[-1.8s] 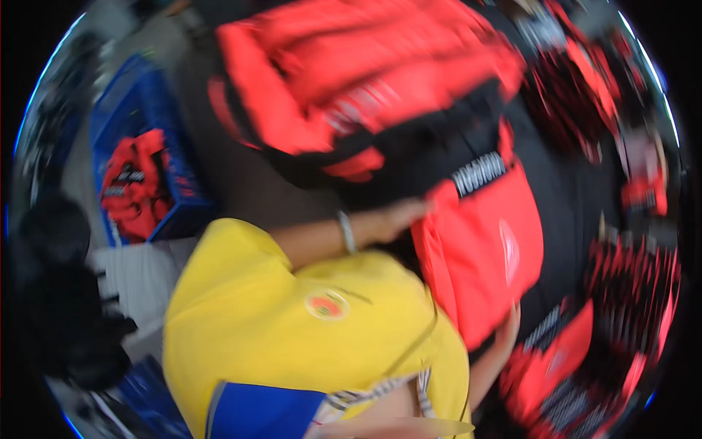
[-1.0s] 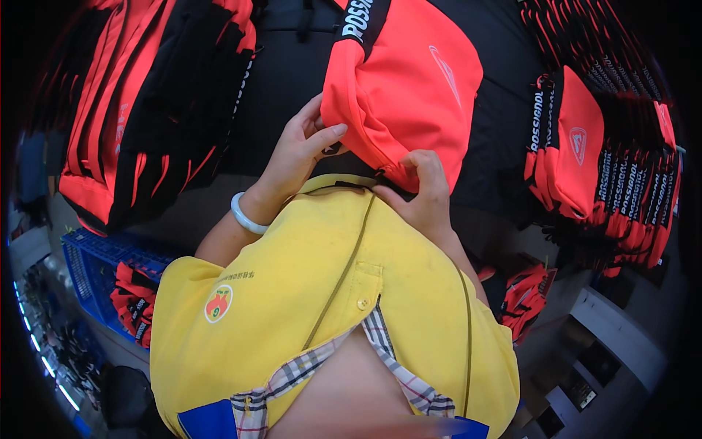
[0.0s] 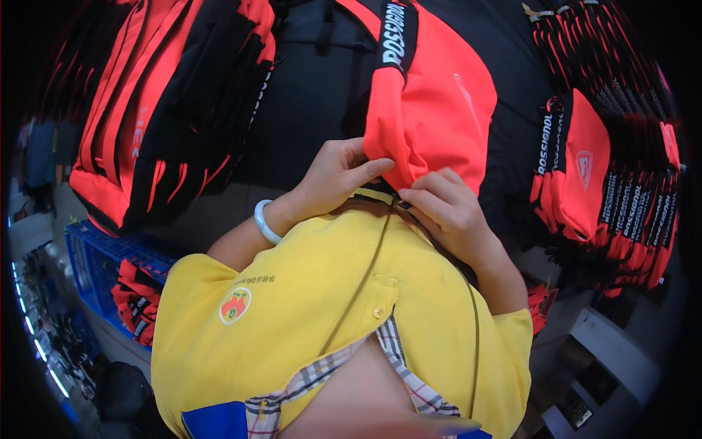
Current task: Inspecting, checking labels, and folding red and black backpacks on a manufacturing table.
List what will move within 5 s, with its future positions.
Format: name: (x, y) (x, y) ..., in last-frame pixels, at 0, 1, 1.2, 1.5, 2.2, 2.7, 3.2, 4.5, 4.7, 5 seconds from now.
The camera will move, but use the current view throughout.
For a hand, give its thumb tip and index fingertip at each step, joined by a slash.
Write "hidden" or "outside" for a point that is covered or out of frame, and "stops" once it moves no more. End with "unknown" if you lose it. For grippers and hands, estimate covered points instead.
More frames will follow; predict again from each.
red and black Rossignol backpack: (430, 104) (421, 118) (419, 123) (429, 126) (468, 130) (454, 123) (432, 118) (418, 113) (450, 115) (461, 77)
left hand: (389, 164)/(394, 159) (335, 118)/(328, 111) (339, 113)/(326, 105) (364, 113)/(345, 117) (415, 146)/(408, 144) (407, 115)/(435, 128) (295, 112)/(318, 112) (243, 107)/(276, 111) (289, 169)/(293, 145) (304, 36)/(309, 47)
right hand: (415, 201)/(414, 192) (401, 194)/(394, 192) (401, 201)/(397, 199) (412, 194)/(406, 190) (457, 186)/(432, 180) (456, 184)/(424, 182) (541, 193)/(510, 153) (522, 175)/(519, 155) (545, 128)/(535, 123) (540, 131)/(540, 120)

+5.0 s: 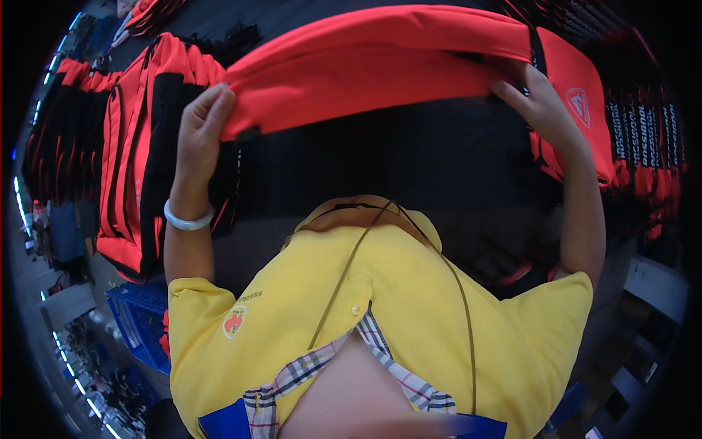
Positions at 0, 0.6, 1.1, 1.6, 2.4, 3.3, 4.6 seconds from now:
red and black Rossignol backpack: (373, 66) (360, 52) (380, 31) (386, 36) (380, 50) (372, 127) (378, 126)
left hand: (228, 94)/(238, 101) (208, 55)/(224, 50) (253, 64)/(225, 26) (237, 29)/(233, 18) (223, 27)/(235, 22) (272, 157)/(295, 162) (438, 74)/(419, 77)
right hand: (490, 81)/(495, 71) (481, 41)/(469, 38) (528, 74)/(526, 57) (545, 70)/(537, 64) (527, 63)/(509, 53) (447, 192)/(431, 179) (441, 94)/(445, 94)

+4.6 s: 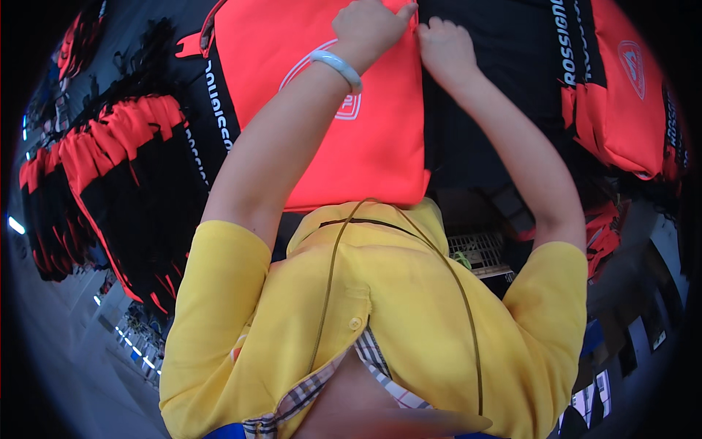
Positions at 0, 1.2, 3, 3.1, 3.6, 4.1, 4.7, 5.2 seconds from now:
red and black Rossignol backpack: (335, 104) (194, 207) (236, 196) (235, 195) (223, 211) (240, 200) (256, 193) (243, 205)
left hand: (411, 9)/(383, 17) (132, 276)/(100, 280) (222, 231)/(224, 215) (226, 231)/(226, 212) (200, 217)/(224, 219) (256, 240)/(267, 226) (255, 230)/(277, 215) (221, 211)/(257, 196)
right hand: (423, 35)/(429, 35) (270, 231)/(271, 222) (337, 223)/(323, 220) (342, 222)/(328, 219) (327, 243)/(314, 235) (403, 218)/(416, 208) (461, 249)/(464, 248) (493, 239)/(497, 229)

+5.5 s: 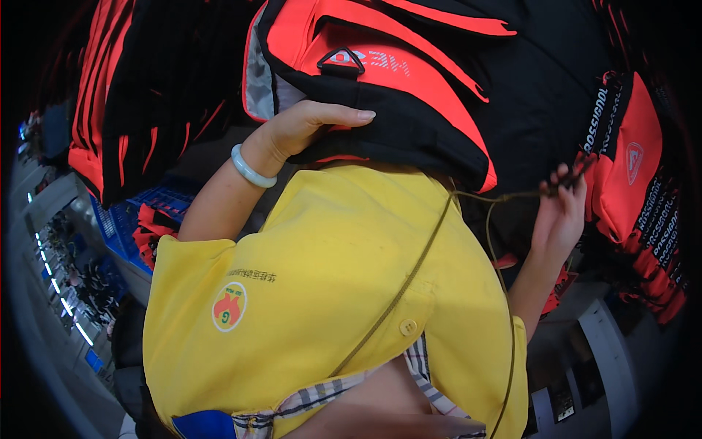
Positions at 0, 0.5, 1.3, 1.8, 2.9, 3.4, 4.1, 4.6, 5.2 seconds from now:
red and black Rossignol backpack: (378, 79) (384, 67) (382, 77) (377, 79) (370, 73) (359, 67) (387, 83) (375, 76) (340, 60)
small black thread snips on a cord: (570, 179) (459, 108) (436, 110) (420, 111) (431, 57) (446, 113) (526, 174) (524, 171) (523, 178)
left hand: (355, 111)/(374, 115) (379, 79)/(398, 90) (353, 81)/(380, 92) (351, 82)/(376, 90) (350, 60)/(377, 83) (330, 102)/(351, 95) (241, 95)/(265, 80) (247, 95)/(268, 83) (276, 68)/(315, 71)
right hand: (562, 188)/(571, 166) (437, 125)/(439, 116) (446, 116)/(450, 102) (430, 116)/(430, 93) (416, 86)/(430, 78) (409, 133)/(441, 128) (523, 158)/(501, 159) (520, 158)/(501, 153) (511, 172)/(510, 164)

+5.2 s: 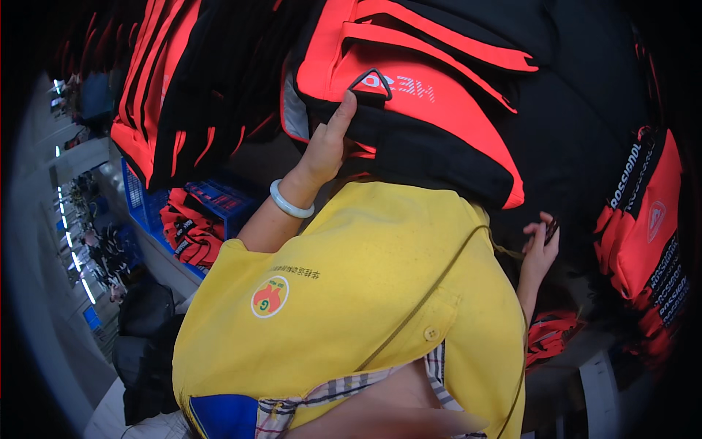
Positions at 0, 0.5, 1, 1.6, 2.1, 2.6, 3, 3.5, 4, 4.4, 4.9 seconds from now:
red and black Rossignol backpack: (406, 97) (428, 97) (430, 84) (578, 127) (601, 142) (599, 162) (574, 157) (566, 145) (575, 148) (604, 145) (552, 96)
left hand: (345, 93)/(380, 101) (409, 126)/(418, 132) (361, 105)/(352, 86) (562, 3)/outside unknown
right hand: (541, 223)/(541, 215) (477, 120)/(467, 114) (567, 85)/(551, 80) (668, 207)/(653, 206) unknown

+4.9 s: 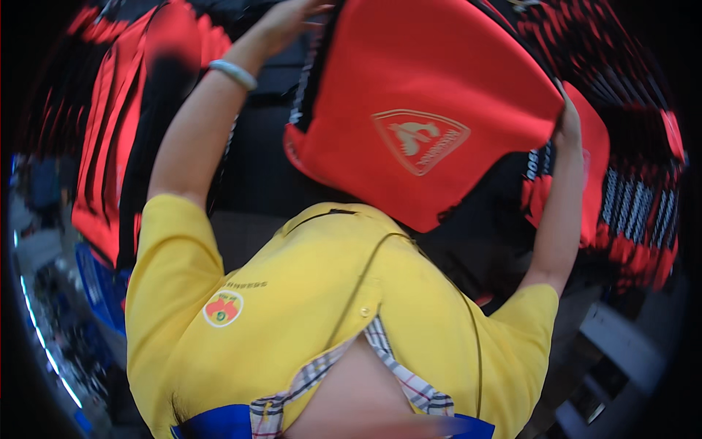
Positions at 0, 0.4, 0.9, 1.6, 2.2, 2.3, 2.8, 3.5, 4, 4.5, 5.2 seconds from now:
red and black Rossignol backpack: (422, 110) (418, 124) (374, 117) (369, 157) (380, 147) (380, 147) (386, 153) (378, 153) stops
left hand: outside (331, 153)/(318, 111) (306, 53)/(297, 34) (304, 167)/(292, 116) (300, 150)/(298, 102) (299, 136)/(300, 90) (305, 102)/(319, 84) (295, 129)/(306, 105) (302, 141)/(319, 100) (309, 146)/(327, 104) (326, 148)/(338, 117)
right hand: (555, 81)/(542, 72) (544, 110)/(535, 105) (423, 166)/(396, 149) (429, 213)/(420, 203) (346, 177)/(341, 148) (350, 189)/(337, 161) (354, 194)/(344, 179) (358, 122)/(355, 112) (339, 158)/(347, 152) (339, 167)/(354, 166) (354, 158)/(366, 156)

